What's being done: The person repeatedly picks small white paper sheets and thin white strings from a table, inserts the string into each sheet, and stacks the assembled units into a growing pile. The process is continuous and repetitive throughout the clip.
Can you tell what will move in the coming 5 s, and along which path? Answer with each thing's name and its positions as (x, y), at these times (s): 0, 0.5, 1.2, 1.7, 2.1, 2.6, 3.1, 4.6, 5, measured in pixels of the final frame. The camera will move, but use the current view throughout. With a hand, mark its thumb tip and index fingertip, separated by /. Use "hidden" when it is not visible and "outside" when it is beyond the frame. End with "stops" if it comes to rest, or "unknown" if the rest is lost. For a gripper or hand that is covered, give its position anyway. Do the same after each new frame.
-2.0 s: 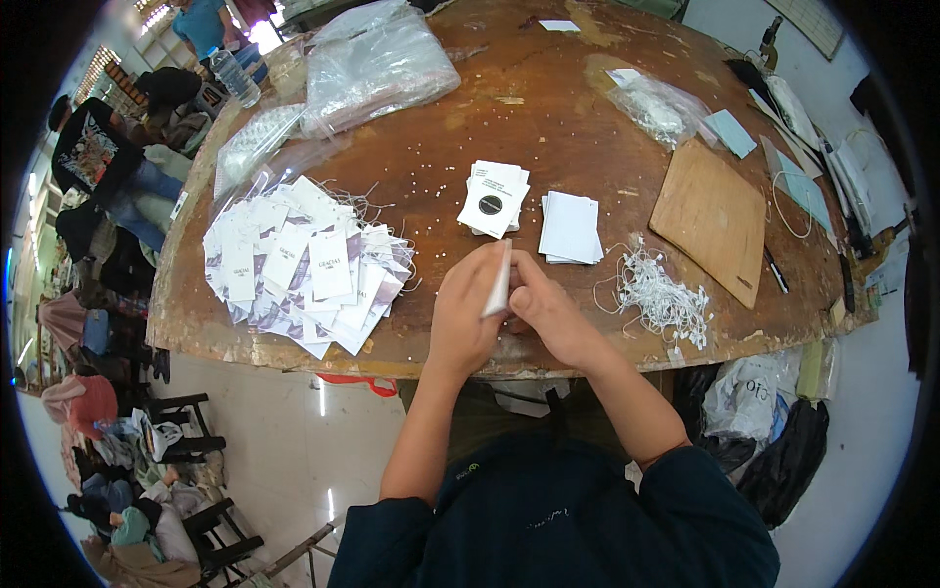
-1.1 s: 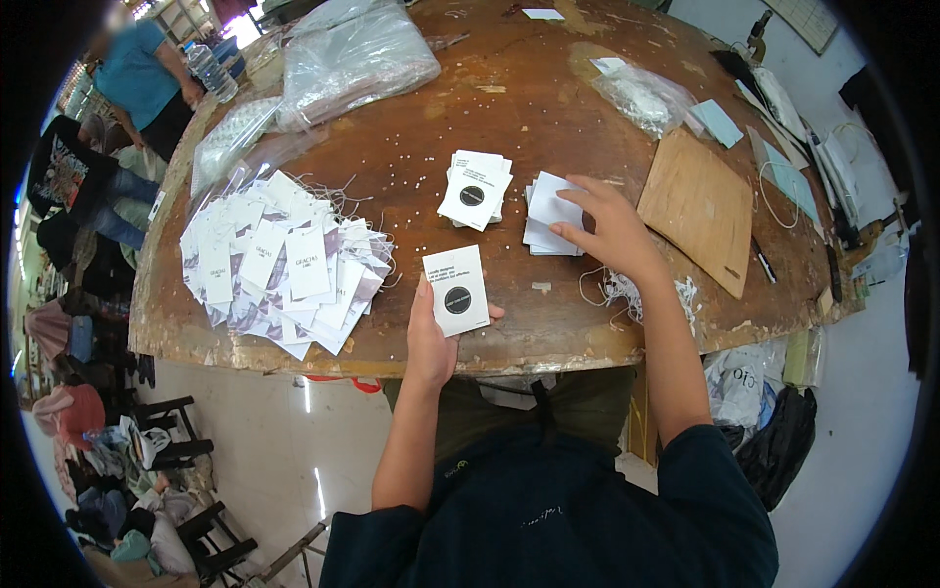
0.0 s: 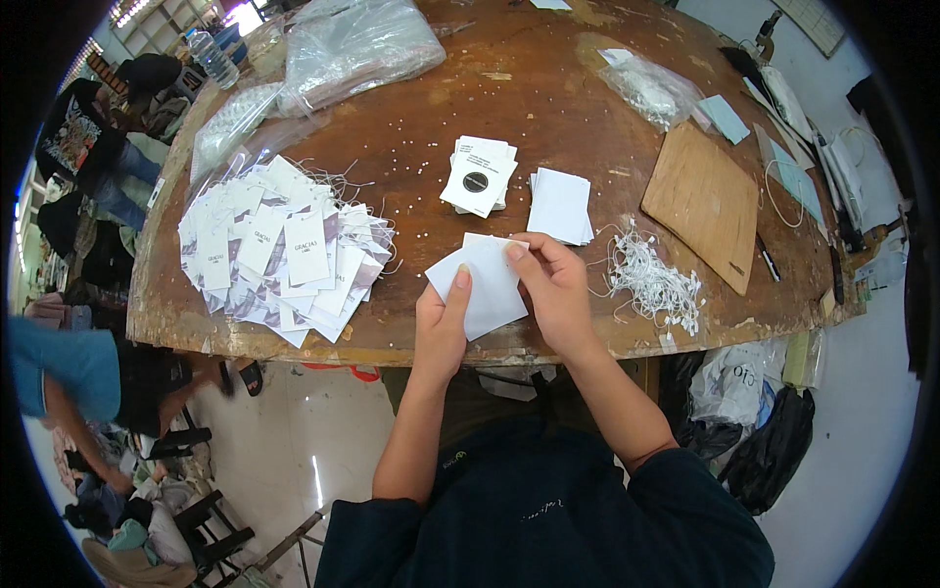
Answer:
white printed tag card: (491, 262) (495, 266) (501, 267) (506, 291) (530, 304) (571, 333) (510, 301) (345, 266) (337, 280)
thin white paper sheet: (477, 290) (483, 295) (481, 298) (482, 315) (502, 325) (536, 346) (487, 327) hidden hidden
thin white string: hidden hidden hidden (639, 225) (632, 240) (549, 266) (562, 283) hidden hidden
white printed tag card: (477, 179) (477, 179) (477, 179) (477, 179) (477, 179) (477, 179) (477, 179) (478, 178) (461, 277)
left hand: (460, 269)/(477, 257) (466, 272)/(480, 260) (472, 280)/(477, 270) (479, 300)/(483, 283) (506, 312)/(511, 286) (539, 333)/(551, 298) (487, 313)/(485, 287) (371, 266)/(357, 247) (440, 273)/(452, 251)
right hand: (513, 250)/(500, 252) (502, 256)/(497, 251) (620, 254)/(619, 246) (649, 224)/(643, 225) (666, 219)/(656, 222) (566, 275)/(558, 286) (609, 225)/(597, 230) (480, 213)/(507, 166) (494, 311)/(484, 243)

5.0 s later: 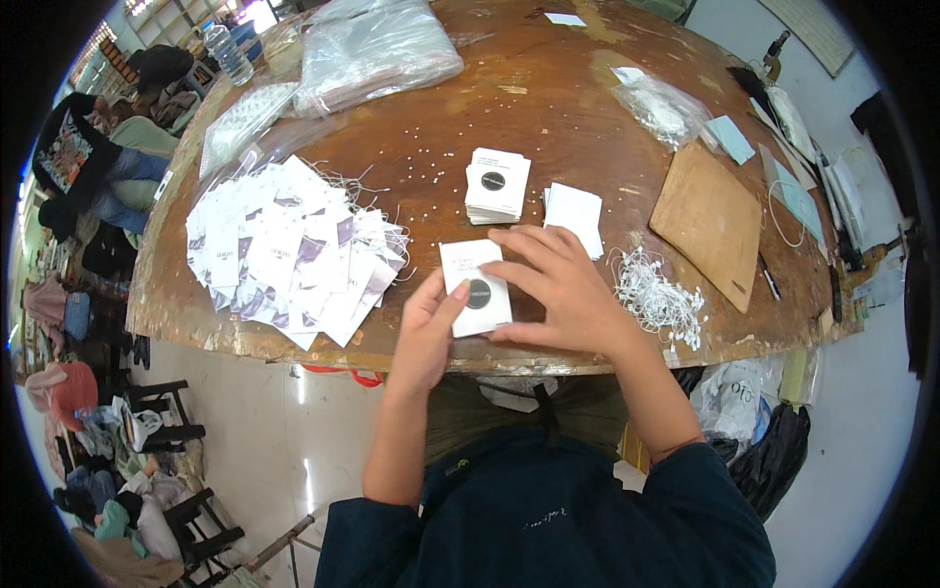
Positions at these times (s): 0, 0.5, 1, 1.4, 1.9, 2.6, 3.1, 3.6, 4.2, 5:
white printed tag card: (476, 287) (479, 297) (504, 293) (525, 289) (520, 266) (528, 274) (522, 289) (520, 287) (525, 286) (502, 284)
thin white paper sheet: (574, 216) (573, 216) (502, 297) (501, 302) (494, 296) (498, 299) (494, 302) (492, 301) (498, 305) (489, 307)
thin white string: hidden hidden hidden hidden hidden hidden (627, 252) (661, 246) (644, 218) (516, 278)
left hand: (454, 282)/(466, 261) (466, 294)/(477, 278) (439, 276)/(478, 263) (492, 293)/(497, 276) (472, 284)/(486, 269) (478, 288)/(488, 269) (486, 296)/(481, 272) (479, 296)/(474, 270) (488, 297)/(482, 275) (483, 308)/(478, 286)
right hand: (506, 322)/(499, 254) (575, 255)/(581, 210) (526, 338)/(514, 259) (532, 259)/(523, 253) (542, 254)/(529, 254) unknown

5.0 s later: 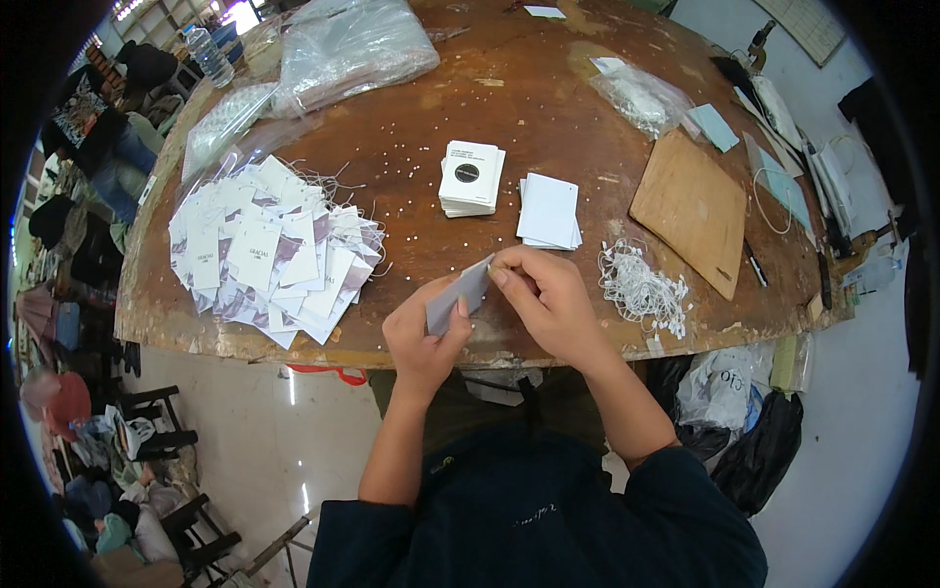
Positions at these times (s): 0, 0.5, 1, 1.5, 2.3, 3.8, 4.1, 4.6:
white printed tag card: (476, 276) (474, 279) (472, 269) (472, 272) (471, 278) (283, 256) stops
thin white paper sheet: (457, 298) (455, 303) (457, 302) (458, 305) (437, 277) hidden hidden hidden
white printed tag card: (468, 172) (468, 172) (468, 172) (468, 172) (468, 172) (472, 176) (468, 166) (455, 275)
left hand: (460, 301)/(453, 279) (465, 305)/(454, 285) (463, 301)/(446, 287) (463, 307)/(447, 287) (462, 306)/(477, 293) (389, 293)/(379, 272) (399, 289)/(390, 265) (447, 274)/(463, 253)
right hand: (499, 278)/(496, 274) (497, 277)/(493, 275) (495, 277)/(495, 277) (494, 279)/(493, 278) (500, 274)/(492, 274) (474, 209)/(480, 164) (471, 196)/(479, 153) (493, 309)/(484, 235)

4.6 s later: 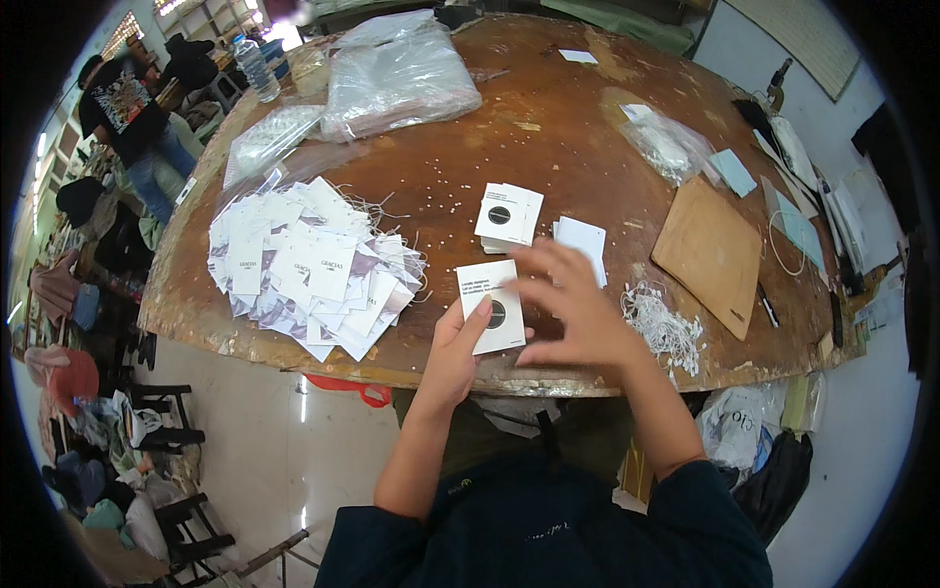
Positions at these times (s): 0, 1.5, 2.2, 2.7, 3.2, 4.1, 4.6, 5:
white printed tag card: (491, 306) (500, 287) (520, 291) (512, 298) (517, 299) (519, 298) (512, 316) (479, 310)
thin white paper sheet: (582, 244) (491, 328) (498, 326) (486, 329) (487, 327) (498, 331) (501, 331) (501, 347)
thin white string: hidden hidden hidden hidden (677, 284) (533, 302) (523, 304) (527, 284)
left hand: (484, 304)/(498, 287) (485, 307)/(503, 297) (488, 307)/(507, 299) (486, 314)/(482, 296) (488, 317)/(483, 298) (501, 324)/(501, 312) (509, 332)/(506, 312) (474, 332)/(492, 322)
right hand: (523, 339)/(520, 271) (515, 332)/(520, 267) (521, 290)/(521, 297) (598, 314)/(599, 298) (687, 285)/(686, 277) (540, 309)/(542, 306) (530, 306)/(530, 304) (539, 251)/(541, 263)

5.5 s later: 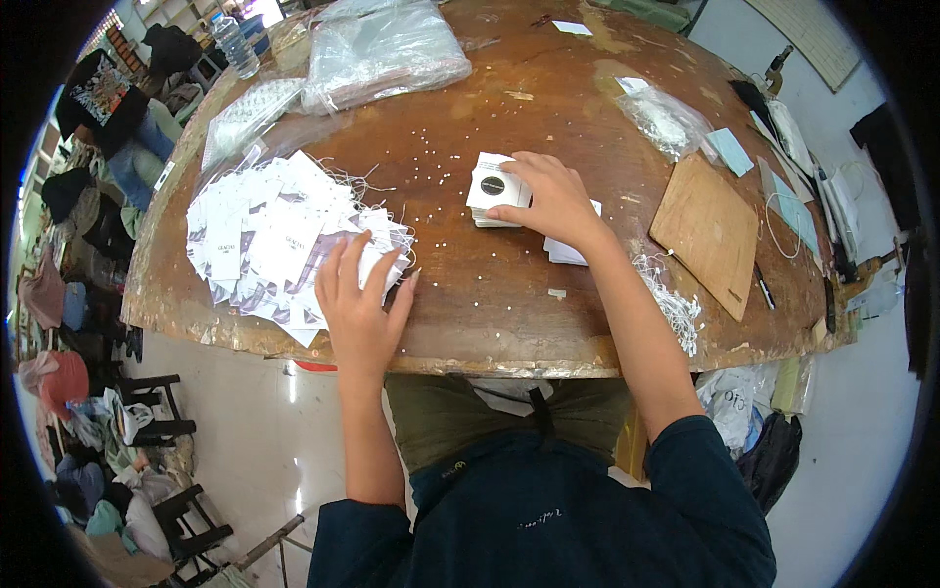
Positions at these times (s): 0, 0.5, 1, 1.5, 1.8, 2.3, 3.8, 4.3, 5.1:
white printed tag card: (367, 259) (286, 241) stops
white printed tag card: (495, 184) (476, 293) (483, 306) (480, 300) (506, 270) (520, 275) (532, 295) (527, 296) (525, 286)
thin white paper sheet: (567, 247) (567, 247) (572, 225) (559, 248) (495, 311) (503, 306) stops
thin white string: hidden hidden hidden hidden hidden hidden hidden (647, 271) (587, 275)
left hand: (406, 279)/(392, 253) (453, 281)/(471, 261) (476, 296)/(487, 286) (454, 287)/(482, 275) (475, 294)/(491, 283) (484, 299)/(496, 289) (490, 300)/(494, 286) (483, 304)/(486, 290) unknown
right hand: (491, 218)/(507, 168) (497, 337)/(485, 260) (565, 261)/(571, 215) (559, 292)/(567, 230) (502, 344)/(505, 267) (535, 265)/(523, 266) (582, 275)/(586, 262) (656, 280)/(652, 269) (621, 241)/(614, 232)

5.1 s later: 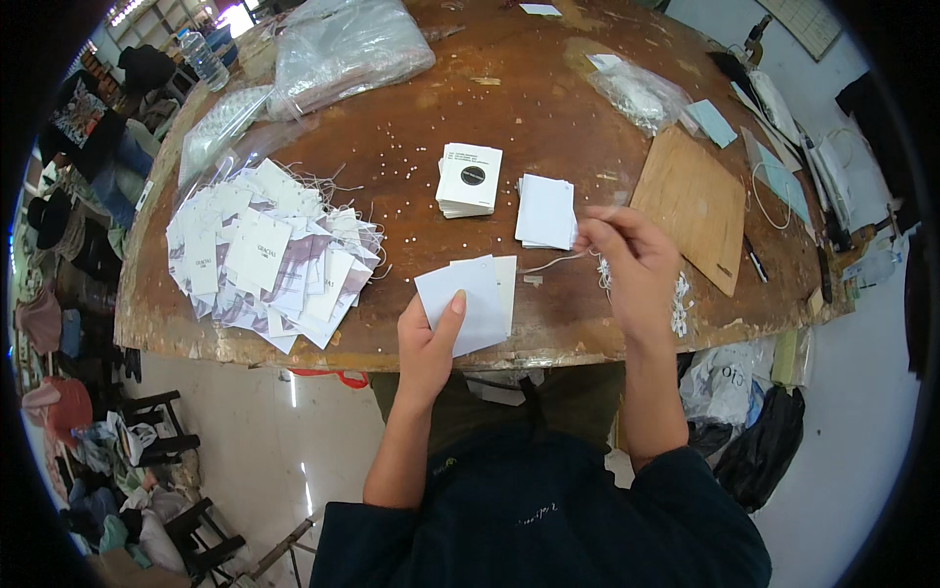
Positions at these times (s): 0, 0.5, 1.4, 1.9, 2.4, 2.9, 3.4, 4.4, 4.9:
white printed tag card: (497, 275) (495, 269) (352, 268) (330, 281) (326, 290) stops
thin white paper sheet: (464, 305) (466, 304) (372, 297) hidden hidden hidden hidden hidden hidden
thin white string: (558, 260) (498, 274) (410, 215) hidden hidden hidden hidden hidden hidden
white printed tag card: (472, 175) (472, 175) (472, 175) (476, 168) (477, 190) (457, 289) (450, 285) (486, 250) (491, 252)
thin white paper sheet: (545, 210) (545, 210) (545, 210) (545, 210) (545, 210) (543, 211) (544, 203) (472, 292) (476, 297)
right hand: (592, 222)/(584, 213) (506, 283)/(507, 286) (499, 173)/(510, 165) (480, 202)/(490, 155) (484, 248)/(480, 183) (541, 249)/(552, 193) (548, 236)/(556, 191) (509, 245)/(500, 251) (497, 248)/(493, 252)

